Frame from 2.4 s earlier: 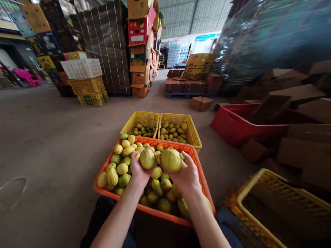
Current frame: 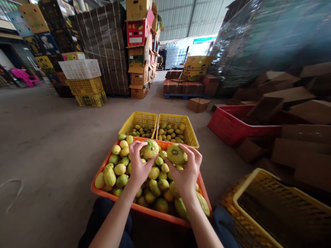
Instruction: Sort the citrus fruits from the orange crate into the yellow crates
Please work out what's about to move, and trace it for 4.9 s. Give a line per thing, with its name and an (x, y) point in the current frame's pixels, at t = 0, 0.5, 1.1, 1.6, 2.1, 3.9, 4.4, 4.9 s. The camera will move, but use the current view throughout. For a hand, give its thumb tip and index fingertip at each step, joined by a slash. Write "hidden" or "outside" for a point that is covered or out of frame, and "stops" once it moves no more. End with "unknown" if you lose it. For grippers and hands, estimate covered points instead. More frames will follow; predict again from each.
large yellow-green citrus fruit: (177, 154) (180, 152) (175, 156) (175, 159) (170, 159) (160, 201) (175, 128) hidden
left hand: (159, 156)/(144, 145) (148, 148)/(142, 137) (140, 144)/(147, 140) (139, 147)/(148, 144) (140, 144)/(146, 143) (146, 182)/(144, 178) (135, 176)/(138, 172) (123, 169)/(124, 166)
right hand: (166, 156)/(179, 146) (186, 148)/(181, 146) (181, 148)/(176, 148) (179, 148)/(175, 149) (175, 151)/(172, 145) (155, 188)/(157, 193) (180, 139)/(179, 140) (150, 146)/(150, 146)

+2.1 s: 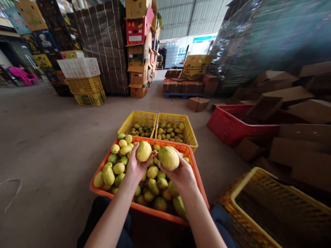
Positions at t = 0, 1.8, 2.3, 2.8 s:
large yellow-green citrus fruit: (169, 158) (159, 200) (174, 127) hidden
left hand: (139, 144)/(145, 142) (144, 181)/(143, 177) (134, 175)/(137, 171) (122, 168)/(123, 165)
right hand: (173, 150)/(170, 145) (153, 187)/(155, 192) (178, 138)/(178, 139) (149, 145)/(149, 145)

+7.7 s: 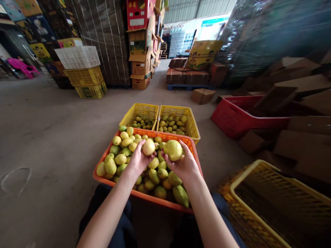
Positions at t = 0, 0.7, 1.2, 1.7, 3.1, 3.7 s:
large green pear-shaped citrus fruit: (173, 150) (169, 150) (170, 153) (169, 152) (166, 152) (170, 146)
left hand: (146, 140)/(151, 140) (142, 141)/(148, 136) (141, 142)/(148, 140) (140, 141)/(144, 138) (144, 140)/(148, 136) (158, 149)/(145, 136)
right hand: (177, 142)/(169, 143) (175, 144)/(169, 142) (170, 142)/(168, 142) (171, 144)/(169, 142) (168, 144)/(167, 144) (160, 152)/(173, 139)

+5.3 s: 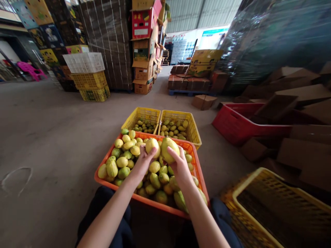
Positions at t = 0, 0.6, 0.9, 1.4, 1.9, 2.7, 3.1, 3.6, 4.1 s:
large green pear-shaped citrus fruit: (170, 150) (167, 151) (168, 152) (167, 148) (169, 153) (170, 154) (178, 157) (180, 156) (171, 149)
right hand: (165, 146)/(169, 144) (168, 145)/(166, 144) (164, 148)/(167, 147) (172, 145)/(168, 145) (172, 143)/(166, 150) (172, 143)/(167, 146) (183, 144)/(175, 146) (191, 141)/(178, 142) (175, 142)/(168, 142)

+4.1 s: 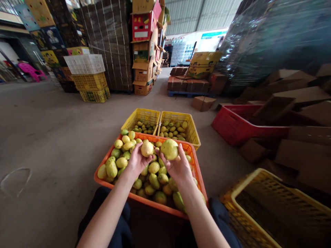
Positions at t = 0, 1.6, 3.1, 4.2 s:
small yellow lemon: (147, 149) (148, 195) hidden hidden
large green pear-shaped citrus fruit: (170, 149) (206, 157) hidden hidden
left hand: (143, 142)/(149, 142) (159, 188)/(154, 186) (123, 164)/(124, 160) (117, 162)/(118, 157)
right hand: (174, 143)/(167, 142) (213, 147)/(207, 143) (157, 170)/(157, 165) (154, 144)/(157, 137)

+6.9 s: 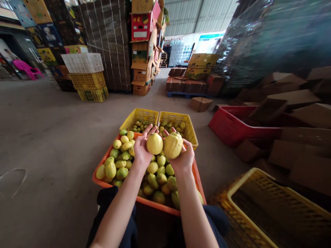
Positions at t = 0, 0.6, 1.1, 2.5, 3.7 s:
long ridged yellow citrus fruit: (173, 145) (169, 145) (169, 146) (174, 152) (177, 146)
round smooth yellow lemon: (155, 143) (152, 145) hidden (150, 145) (147, 137)
left hand: (145, 133)/(151, 124) (146, 135)/(150, 133) unknown
right hand: (181, 137)/(174, 127) (175, 139)/(170, 132) (171, 136)/(172, 138) (175, 145)/(168, 145) (164, 147)/(171, 143)

